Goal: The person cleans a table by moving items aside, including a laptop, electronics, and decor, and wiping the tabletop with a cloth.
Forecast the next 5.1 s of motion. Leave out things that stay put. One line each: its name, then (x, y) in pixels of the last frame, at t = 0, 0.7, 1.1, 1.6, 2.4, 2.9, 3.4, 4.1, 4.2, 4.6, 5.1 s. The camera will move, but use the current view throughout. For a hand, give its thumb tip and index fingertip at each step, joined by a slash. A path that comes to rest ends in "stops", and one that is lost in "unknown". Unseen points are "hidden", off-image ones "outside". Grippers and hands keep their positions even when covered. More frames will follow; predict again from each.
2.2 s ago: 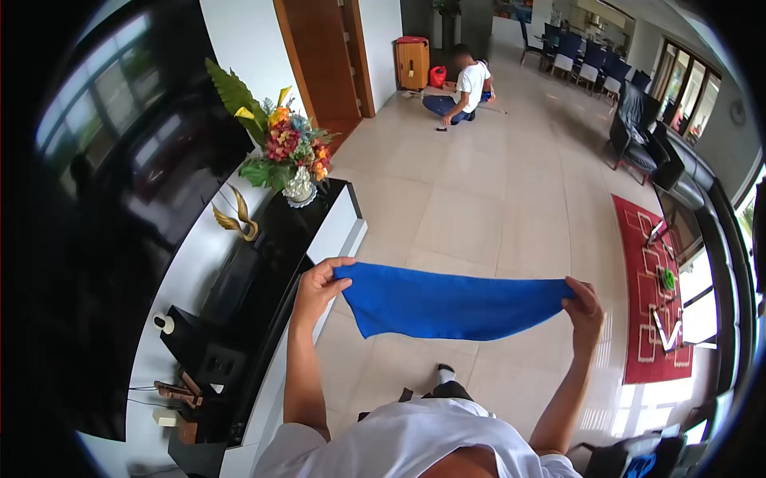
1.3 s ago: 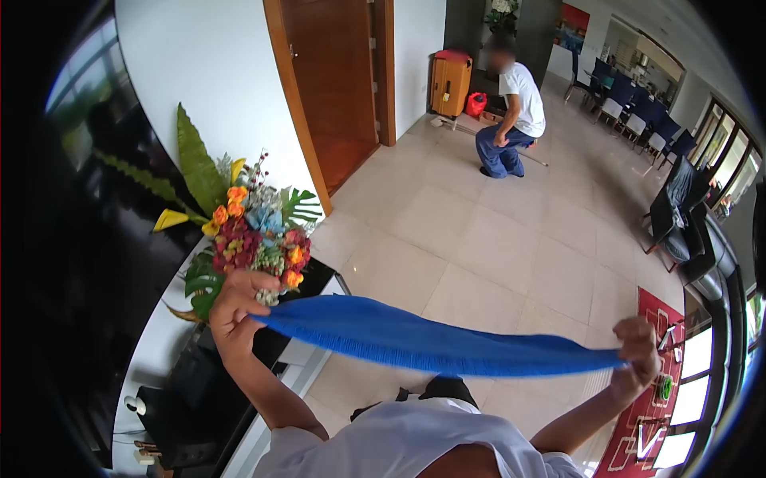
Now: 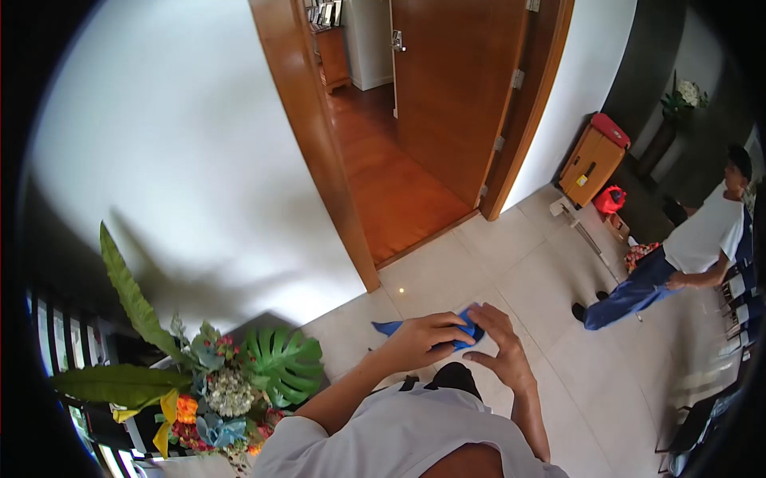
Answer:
blue cloth: (461, 329) (449, 131) (397, 96) (360, 72) (255, 97) (245, 72) (223, 77) (203, 79) (203, 80) (194, 85) (183, 88)
left hand: (452, 348)/(470, 341) (427, 132)/(429, 122) (383, 93)/(372, 90) (353, 73)/(354, 75) (246, 96)/(241, 101) (239, 73)/(238, 73) (218, 78)/(216, 79) (200, 81)/(199, 81) (200, 80)/(199, 80) (190, 86)/(189, 87) (183, 88)/(182, 88)
right hand: (466, 354)/(471, 316) (471, 135)/(467, 128) (408, 84)/(406, 83) (370, 61)/(367, 59) (291, 82)/(289, 84) (320, 93)/(321, 94) (274, 88)/(275, 89) (259, 94)/(259, 95) (257, 94)/(257, 95) (223, 94)/(224, 95) (200, 88)/(200, 91)

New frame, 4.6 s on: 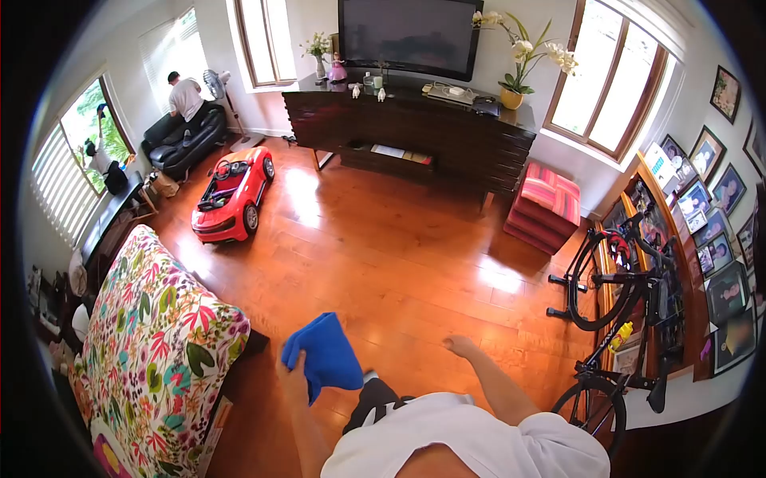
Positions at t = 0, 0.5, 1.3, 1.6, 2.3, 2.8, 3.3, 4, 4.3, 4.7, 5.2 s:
blue cloth: (326, 355) (311, 200) (467, 147) (487, 144) (533, 112) (538, 104) (522, 107) (525, 105) (519, 112) (533, 109) (535, 105)
left hand: (303, 349)/(297, 340) (311, 203)/(309, 191) (463, 161)/(478, 153) (487, 148)/(497, 144) (504, 93)/(504, 86) (509, 73)/(504, 69) (504, 83)/(508, 88) (500, 89)/(499, 90) (508, 87)/(505, 86) stops
right hand: (444, 346)/(443, 341) (383, 255)/(379, 259) (488, 151)/(473, 150) (501, 152)/(494, 151) (536, 110)/(542, 108) (539, 103)/(543, 98) (525, 99)/(526, 97) (525, 93)/(522, 93) (524, 100)/(522, 102) (526, 109)/(526, 104) (523, 101)/(523, 99)

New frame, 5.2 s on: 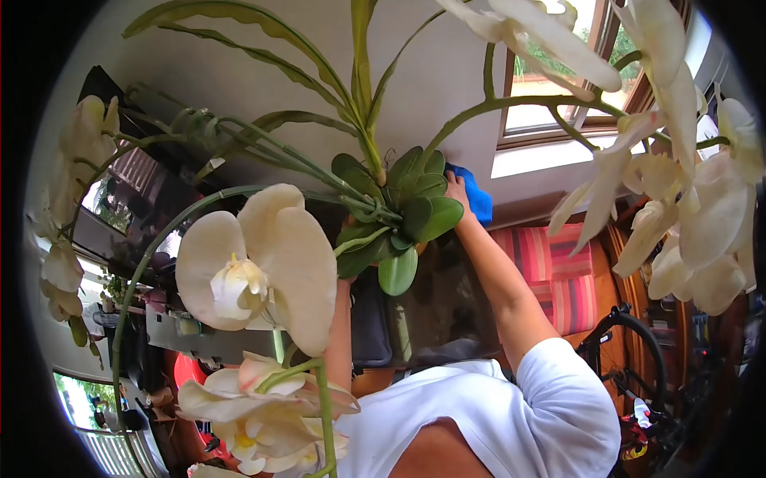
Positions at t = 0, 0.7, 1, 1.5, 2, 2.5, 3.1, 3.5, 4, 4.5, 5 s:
blue cloth: (472, 195) (487, 223) (474, 316) (436, 320) (474, 294) (480, 309) (385, 433) (399, 403) (381, 373) (307, 349) (274, 331)
white orchid in yellow pot: (393, 225) (396, 223) (395, 227) (393, 227) (396, 226) (377, 228) stops
left hand: (374, 235)/(369, 215) (375, 232)/(371, 213) (373, 234)/(369, 216) (368, 243)/(366, 228) (354, 266)/(354, 250) (319, 324)/(328, 307) (301, 429)/(306, 415) (297, 431)/(300, 418) (278, 393)/(282, 377) (237, 345)/(221, 336) (237, 313)/(221, 300)
right hand: (432, 202)/(429, 189) (451, 228)/(442, 219) (462, 344)/(446, 337) (413, 347)/(398, 341) (458, 310)/(441, 300) (464, 309)/(454, 294) (388, 425)/(379, 403) (399, 392)/(395, 370) (373, 356)/(372, 334) (287, 333)/(288, 310) (266, 317)/(258, 298)

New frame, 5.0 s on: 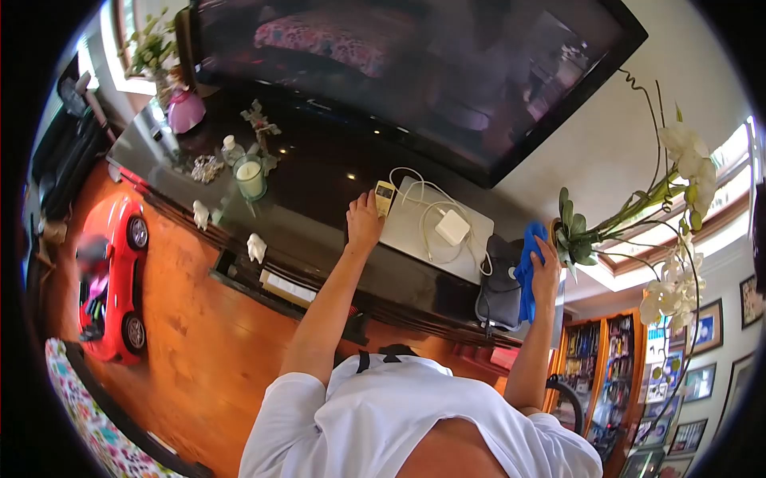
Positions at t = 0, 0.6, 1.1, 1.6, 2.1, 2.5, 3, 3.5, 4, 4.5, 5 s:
blue cloth: (529, 269) (516, 245) (513, 210) (482, 204) (441, 179) (454, 186) (482, 201) (497, 209) (518, 223) (554, 318) (521, 326)
cream remote control: (383, 200) (358, 209) (349, 218) stops
left hand: (380, 217)/(370, 190) (359, 231)/(355, 198) (452, 201)/(451, 185) (450, 202)/(445, 193) (436, 205)/(433, 191) (429, 201)/(425, 189) (430, 203)/(426, 191) (430, 202)/(427, 190) (439, 201)/(438, 185) (478, 293)/(474, 285) (505, 292)/(493, 285)
right hand: (533, 255)/(538, 238) (525, 223)/(530, 214) (506, 208)/(513, 200) (473, 199)/(473, 188) (421, 180)/(416, 163) (437, 188)/(434, 172) (470, 207)/(466, 190) (494, 216)/(487, 200) (521, 219)/(521, 207) (574, 322)/(569, 307) (535, 323)/(526, 317)

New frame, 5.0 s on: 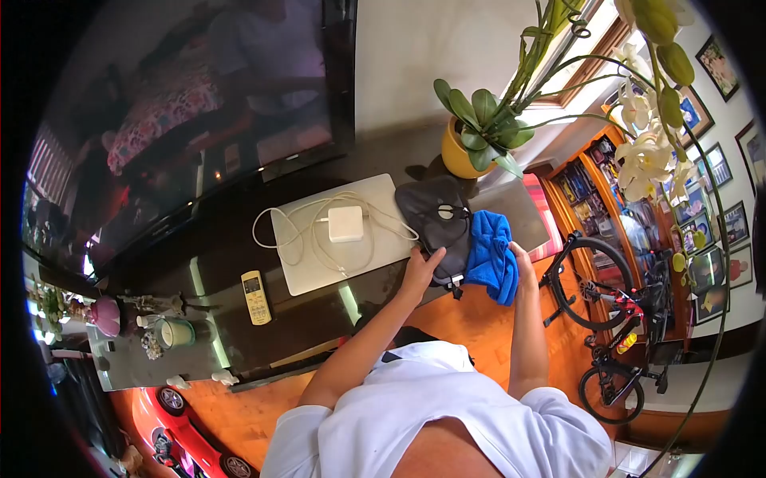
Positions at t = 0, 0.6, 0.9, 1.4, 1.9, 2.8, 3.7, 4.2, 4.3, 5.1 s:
blue cloth: (492, 255) (494, 258) (502, 225) (415, 165) (420, 179) (483, 207) (497, 244) (491, 251) (498, 255) (516, 237)
dark gray pouch with black cord: (436, 227) (446, 228) (434, 253) (421, 276) (412, 274) (430, 249) (449, 212) (430, 209) (428, 211) (411, 222)
left hand: (443, 248)/(430, 242) (448, 233)/(441, 226) (439, 259)/(435, 253) (417, 274)/(422, 265) (407, 269)/(412, 257) (414, 243)/(419, 233) (450, 207)/(453, 203) (439, 220)/(421, 217) (444, 226)/(418, 220) (319, 221)/(319, 193)
right hand: (505, 242)/(492, 241) (509, 243)/(493, 239) (509, 225)/(499, 201) (422, 183)/(402, 170) (434, 195)/(414, 180) (488, 220)/(476, 205) (490, 274)/(485, 253) (495, 273)/(485, 248) (504, 270)/(493, 247) (520, 251)/(518, 217)

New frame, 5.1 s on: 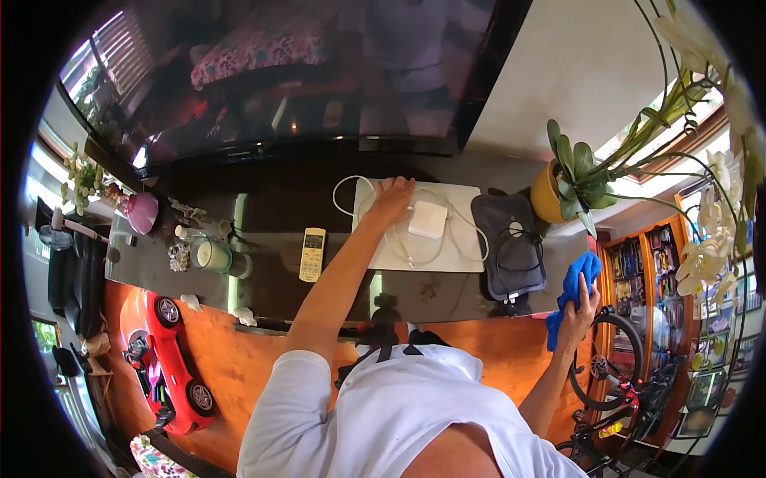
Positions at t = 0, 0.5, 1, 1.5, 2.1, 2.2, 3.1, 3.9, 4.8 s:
blue cloth: (574, 290) (547, 260) (466, 195) (456, 200) (408, 187) (370, 204) (515, 231) (538, 278) (548, 260)
white charger with cable: (427, 220) (424, 225) (410, 264) (414, 305) (420, 317) (420, 316) (437, 263) (460, 224) (455, 223)
left hand: (402, 207)/(412, 182) (404, 215)/(403, 203) (403, 263)/(409, 244) (389, 312)/(411, 288) (392, 325)/(412, 305) (392, 323)/(412, 303) (431, 254)/(447, 242) (458, 203)/(462, 207) (327, 239)/(311, 214)
right hand: (573, 305)/(583, 274) (548, 276)/(554, 242) (476, 204)/(462, 190) (459, 206)/(443, 189) (404, 195)/(390, 180) (372, 224)/(355, 215) (522, 242)/(516, 214) (543, 283)/(546, 258) (557, 264)/(559, 234)

